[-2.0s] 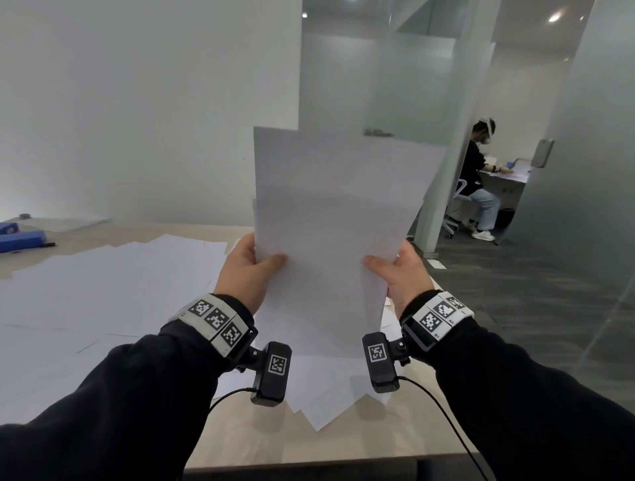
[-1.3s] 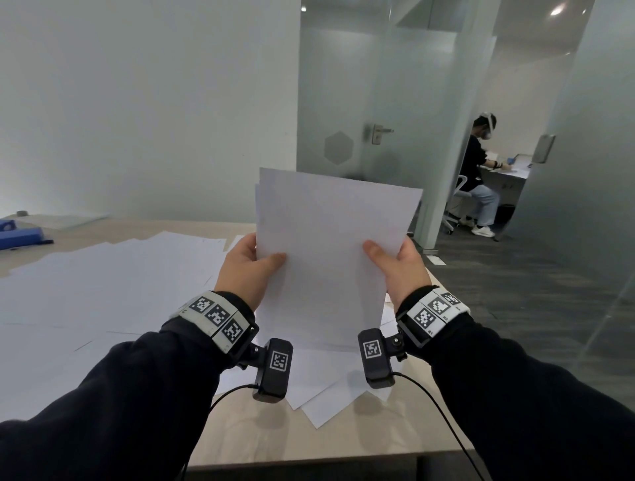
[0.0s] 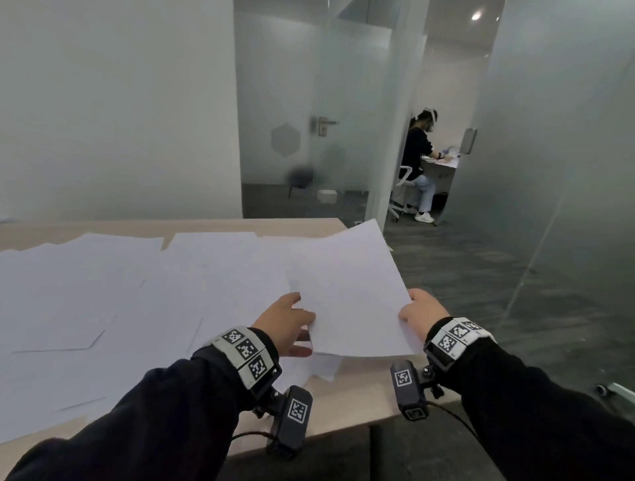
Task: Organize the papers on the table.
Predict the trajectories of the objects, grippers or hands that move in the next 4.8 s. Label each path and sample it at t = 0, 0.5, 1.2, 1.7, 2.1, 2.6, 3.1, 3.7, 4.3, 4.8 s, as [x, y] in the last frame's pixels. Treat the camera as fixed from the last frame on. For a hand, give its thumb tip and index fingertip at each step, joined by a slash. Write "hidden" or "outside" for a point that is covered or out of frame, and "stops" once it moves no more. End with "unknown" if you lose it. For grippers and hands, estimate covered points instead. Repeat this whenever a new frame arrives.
stack of white paper sheets: [352, 296] [395, 336] [392, 356] stops
stack of white paper sheets: hidden hidden [259, 351] [240, 367] [243, 368] [242, 366] [231, 380] [230, 390] [213, 358] [194, 300]
left hand: [312, 318]/[311, 297] [337, 343]/[343, 340] [291, 443]/[278, 376] [251, 458]/[228, 370] [264, 449]/[262, 370] [259, 455]/[259, 388] [232, 456]/[219, 380] [205, 453]/[213, 420] [138, 399]/[169, 383] [125, 260]/[129, 266]
right hand: [406, 315]/[397, 301] [449, 335]/[440, 321] [285, 400]/[285, 366] [251, 444]/[252, 385] [266, 415]/[264, 367] [299, 350]/[299, 333] [263, 442]/[270, 370] [279, 422]/[272, 393] [261, 414]/[259, 373] [244, 326]/[245, 302]

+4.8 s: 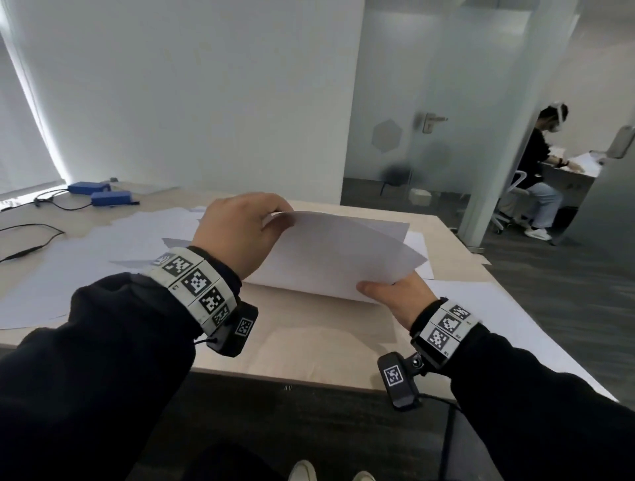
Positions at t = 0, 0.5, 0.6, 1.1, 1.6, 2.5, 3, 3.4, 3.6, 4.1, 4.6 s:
stack of white paper sheets: [322, 256] [321, 231] [324, 222] [331, 198] [330, 212] [340, 281] [332, 283] [337, 279] [334, 279] [340, 275] [350, 260]
left hand: [292, 211]/[290, 217] [278, 188]/[259, 135] [268, 197]/[216, 135] [269, 205]/[269, 206] [255, 198]/[269, 204] [274, 268]/[275, 272] [282, 279]/[277, 283] [263, 271]/[272, 263] [285, 267]/[291, 269] [315, 290]/[274, 243] [289, 247]/[289, 251]
right hand: [359, 286]/[361, 267] [359, 254]/[359, 243] [365, 245]/[369, 240] [376, 209]/[378, 199] [378, 224]/[377, 219] [382, 273]/[386, 274] [373, 279]/[377, 281] [377, 275]/[382, 277] [374, 273]/[378, 277] [381, 261]/[382, 268] [419, 253]/[421, 251]

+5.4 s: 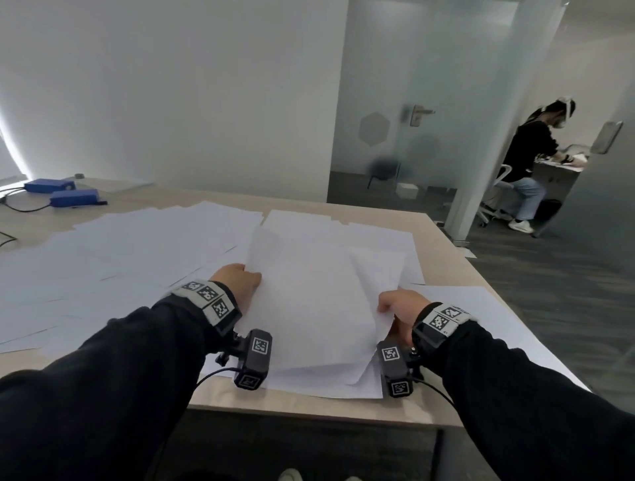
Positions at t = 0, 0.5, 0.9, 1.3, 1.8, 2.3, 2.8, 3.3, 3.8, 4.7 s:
stack of white paper sheets: [317, 303] [330, 292] [331, 251] [331, 223] [336, 248] [335, 259] [394, 278] [506, 349] [495, 353] [495, 353]
stack of white paper sheets: hidden hidden hidden hidden hidden hidden hidden hidden [312, 308] [250, 326]
left hand: [259, 276]/[257, 283] [294, 284]/[260, 271] [283, 256]/[281, 250] [283, 239]/[278, 214] [291, 254]/[290, 228] [291, 281]/[294, 263] [344, 316]/[346, 301] [472, 376]/[462, 350] [449, 349]/[439, 328] [239, 366]/[225, 327]
right hand: [374, 309]/[381, 310] [369, 295]/[367, 283] [377, 252]/[376, 248] [380, 243]/[379, 235] [376, 258]/[382, 237] [373, 297]/[375, 281] [458, 320]/[453, 295] [589, 372]/[559, 344] [558, 340]/[555, 319] [270, 361]/[269, 338]

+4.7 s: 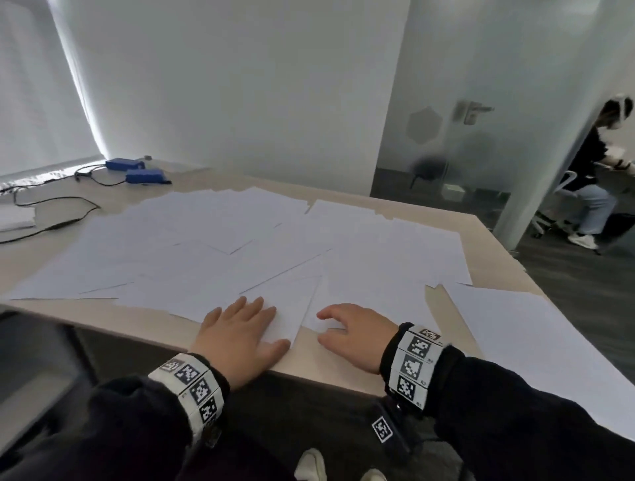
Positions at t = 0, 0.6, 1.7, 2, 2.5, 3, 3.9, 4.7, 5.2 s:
stack of white paper sheets: [298, 303] [285, 322] [311, 298] [323, 298] [325, 310] [318, 318] [346, 321] [353, 336] [361, 342]
left hand: [288, 336]/[275, 300] [268, 374]/[262, 314] [268, 315]/[262, 337] [285, 312]/[278, 330] [312, 327]/[318, 326] [340, 392]/[333, 338] [319, 374]/[339, 344] [330, 343]/[305, 299] [333, 343]/[311, 299]
right hand: [317, 334]/[315, 315] [320, 367]/[330, 322] [363, 351]/[375, 321] [344, 383]/[336, 346] [362, 361]/[361, 337] [399, 326]/[392, 334] [404, 335]/[429, 311] [400, 335]/[397, 339] [399, 345]/[395, 349]

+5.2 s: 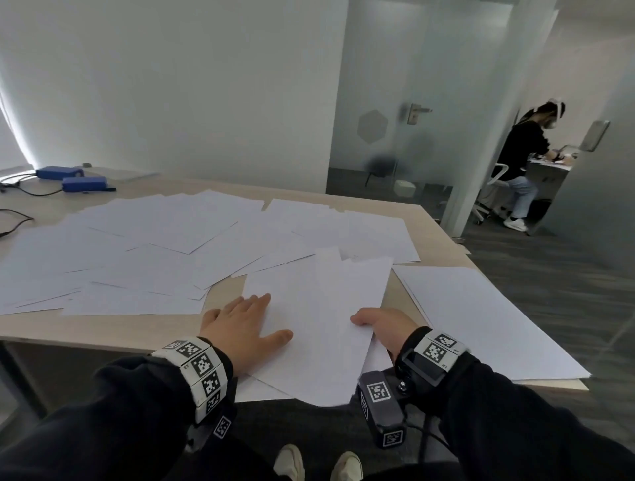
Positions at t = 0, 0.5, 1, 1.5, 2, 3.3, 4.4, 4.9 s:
stack of white paper sheets: [317, 322] [342, 301] [339, 222] [350, 233] [352, 228] [497, 320] [484, 317] [470, 307]
left hand: [290, 325]/[268, 289] [284, 308]/[268, 280] [291, 246]/[291, 240] [306, 234]/[302, 214] [303, 251]/[304, 240] [486, 346]/[474, 339] [472, 366]/[454, 328] [284, 302]/[286, 299]
right hand: [351, 320]/[348, 325] [375, 309]/[371, 297] [383, 264]/[380, 261] [385, 232]/[385, 231] [376, 259]/[377, 254] [563, 354]/[554, 330] [540, 335]/[539, 318] [345, 271]/[343, 260]

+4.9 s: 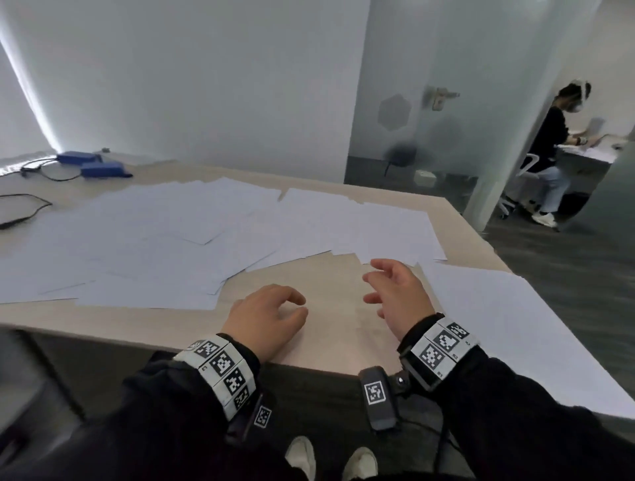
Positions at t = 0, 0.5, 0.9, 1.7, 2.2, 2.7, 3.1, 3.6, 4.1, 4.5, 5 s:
stack of white paper sheets: [184, 268] [184, 268] [178, 268] [190, 275] [197, 283] [197, 262] [192, 209] [161, 190] [99, 131] [204, 229] [245, 281]
left hand: [305, 304]/[307, 300] [179, 307]/[167, 273] [187, 320]/[181, 292] [203, 354]/[198, 285] [171, 350]/[189, 304] [156, 293]/[171, 294] [119, 213]/[115, 233] [53, 162]/[70, 174] outside [201, 266]/[211, 270] [223, 292]/[203, 275]
right hand: [371, 273]/[369, 260] [268, 248]/[266, 250] [263, 243]/[254, 243] [230, 262]/[216, 271] [266, 243]/[253, 248] [284, 234]/[271, 236] [281, 234]/[272, 238] [271, 243]/[263, 248] [265, 239]/[255, 252] [312, 208]/[258, 240] [282, 285]/[279, 281]

